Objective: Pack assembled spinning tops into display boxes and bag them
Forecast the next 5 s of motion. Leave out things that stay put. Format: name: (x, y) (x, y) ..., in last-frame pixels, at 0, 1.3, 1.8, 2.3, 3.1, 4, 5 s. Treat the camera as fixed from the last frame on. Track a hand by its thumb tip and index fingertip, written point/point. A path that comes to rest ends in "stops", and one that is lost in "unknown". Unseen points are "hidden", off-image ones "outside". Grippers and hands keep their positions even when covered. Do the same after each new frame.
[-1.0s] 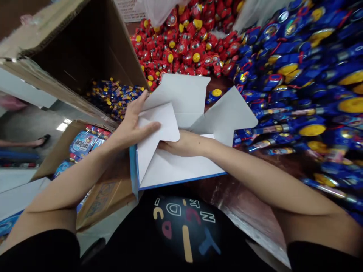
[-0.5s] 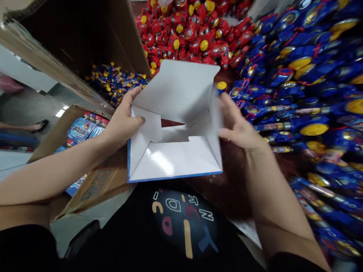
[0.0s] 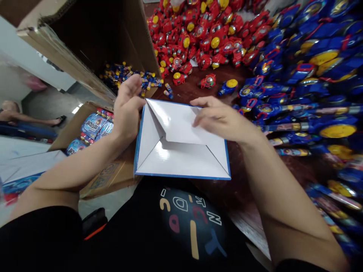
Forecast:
blue and white display box: (181, 141) (187, 125) (187, 103) (189, 95) (199, 98) (197, 105) (192, 103)

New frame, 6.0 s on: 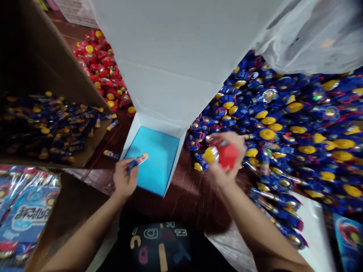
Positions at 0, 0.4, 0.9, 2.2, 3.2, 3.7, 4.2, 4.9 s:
red spinning top launcher: (223, 155) (177, 159) (165, 157) (159, 166) (141, 131) stops
red spinning top launcher: hidden hidden hidden hidden hidden (186, 111) (182, 159) (160, 155)
small tube with yellow cap: (137, 161) (151, 172) (116, 157) (142, 173) hidden hidden hidden hidden
small tube with yellow cap: (111, 154) (111, 154) (111, 154) (111, 154) (111, 154) (125, 147) (149, 173) (144, 166)
left hand: (138, 165)/(132, 160) (151, 176)/(155, 166) (115, 163)/(114, 156) (142, 179)/(143, 168) (156, 173)/(158, 161) (127, 151)/(125, 140) (154, 176)/(156, 173) (150, 169)/(150, 165)
right hand: (204, 155)/(216, 128) (177, 164)/(171, 154) (167, 158)/(164, 146) (167, 173)/(160, 150) (155, 121)/(153, 111) (182, 117)/(187, 115) (180, 175)/(177, 146) (170, 171)/(166, 137)

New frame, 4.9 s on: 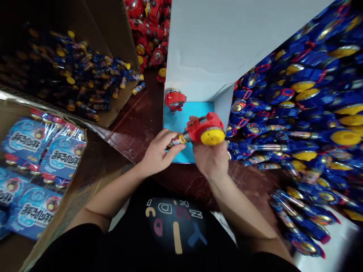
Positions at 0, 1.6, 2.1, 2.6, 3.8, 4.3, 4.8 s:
red spinning top launcher: (205, 130) (177, 116) stops
red spinning top launcher: hidden hidden (236, 143) (201, 159) (175, 138) (180, 137) (180, 137)
small tube with yellow cap: (138, 88) (146, 86) (176, 140) (179, 159) hidden hidden hidden
left hand: (184, 144)/(181, 140) (147, 93)/(149, 84) (173, 144)/(178, 138) (180, 163)/(184, 154) (150, 100)/(160, 85) (148, 78)/(145, 77) (147, 130)/(148, 117)
right hand: (218, 152)/(215, 109) (228, 79)/(235, 76) (228, 151)/(232, 129) (190, 163)/(192, 156) (174, 147)/(168, 129) (232, 64)/(238, 62) (285, 101)/(272, 96)

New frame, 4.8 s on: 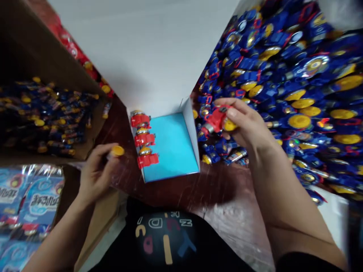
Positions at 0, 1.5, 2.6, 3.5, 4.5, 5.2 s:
red spinning top launcher: (217, 121) (166, 191) (152, 183) stops
red spinning top launcher: hidden hidden hidden (201, 167) (239, 189) (199, 172)
small tube with yellow cap: (115, 153) (148, 188) hidden hidden hidden hidden
small tube with yellow cap: hidden hidden hidden (161, 165) (185, 181) hidden
left hand: (117, 159)/(117, 146) (150, 165)/(157, 156) (93, 110)/(89, 107) (157, 175)/(163, 159) (189, 196)/(193, 174) (139, 158)/(139, 133)
right hand: (226, 110)/(221, 104) (179, 199)/(154, 191) (192, 86)/(191, 89) (201, 178)/(198, 163) (231, 218)/(245, 162) (202, 170)/(193, 153)

